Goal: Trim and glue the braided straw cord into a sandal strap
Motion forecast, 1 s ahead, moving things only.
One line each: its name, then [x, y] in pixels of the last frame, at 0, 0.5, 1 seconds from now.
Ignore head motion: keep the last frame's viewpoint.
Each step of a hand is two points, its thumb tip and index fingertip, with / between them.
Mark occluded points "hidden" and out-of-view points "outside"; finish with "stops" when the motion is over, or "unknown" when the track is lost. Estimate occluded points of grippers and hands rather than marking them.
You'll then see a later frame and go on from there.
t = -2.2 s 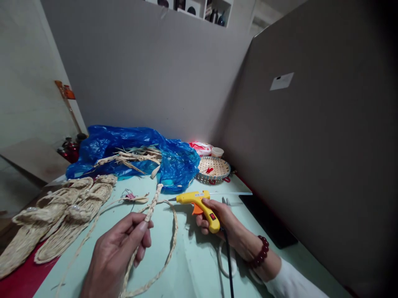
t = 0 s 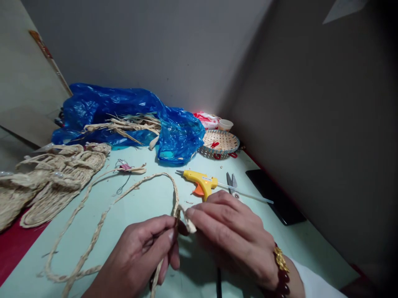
left hand: [183, 227]/[178, 255] [191, 248]/[195, 237] unknown
right hand: [203, 234]/[187, 218] [202, 266]/[173, 237] [198, 266]/[171, 238]

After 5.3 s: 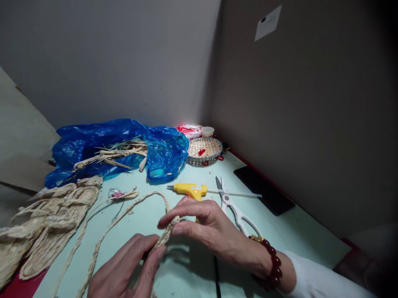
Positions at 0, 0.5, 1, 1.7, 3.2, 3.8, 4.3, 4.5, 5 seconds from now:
braided straw cord: [164, 238] [163, 240] [166, 236] [165, 240] [171, 249] [104, 221] [121, 221] [125, 223] [125, 222]
right hand: [169, 230]/[160, 224] [172, 226]/[171, 229] [177, 215]/[178, 223] [180, 205]/[186, 215] [165, 230]/[175, 242] [158, 244]/[171, 265] [150, 255]/[152, 239] [145, 273]/[151, 287] [196, 189]/[207, 204]

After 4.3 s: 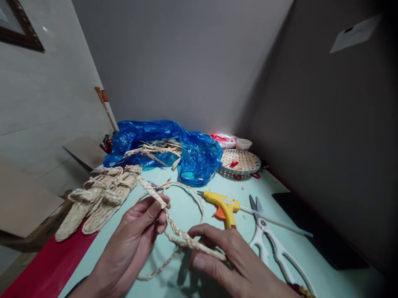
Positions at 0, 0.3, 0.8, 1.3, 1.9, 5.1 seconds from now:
yellow hot glue gun: [225, 205] [225, 205] [225, 205] [225, 208] [231, 189] hidden
braided straw cord: [167, 212] [169, 215] [165, 214] [148, 209] hidden [153, 216]
left hand: [171, 204]/[163, 199] [174, 206]/[169, 204] [167, 204]/[166, 199] [151, 195]/[150, 192] unknown
right hand: [193, 256]/[187, 239] [188, 272]/[185, 287] [234, 202]/[243, 222] [230, 214]/[232, 207] [231, 201]/[236, 195] unknown

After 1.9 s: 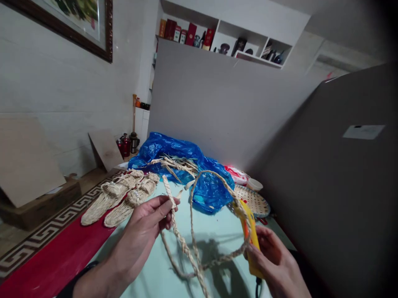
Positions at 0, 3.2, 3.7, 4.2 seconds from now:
yellow hot glue gun: [248, 228] hidden hidden [250, 279]

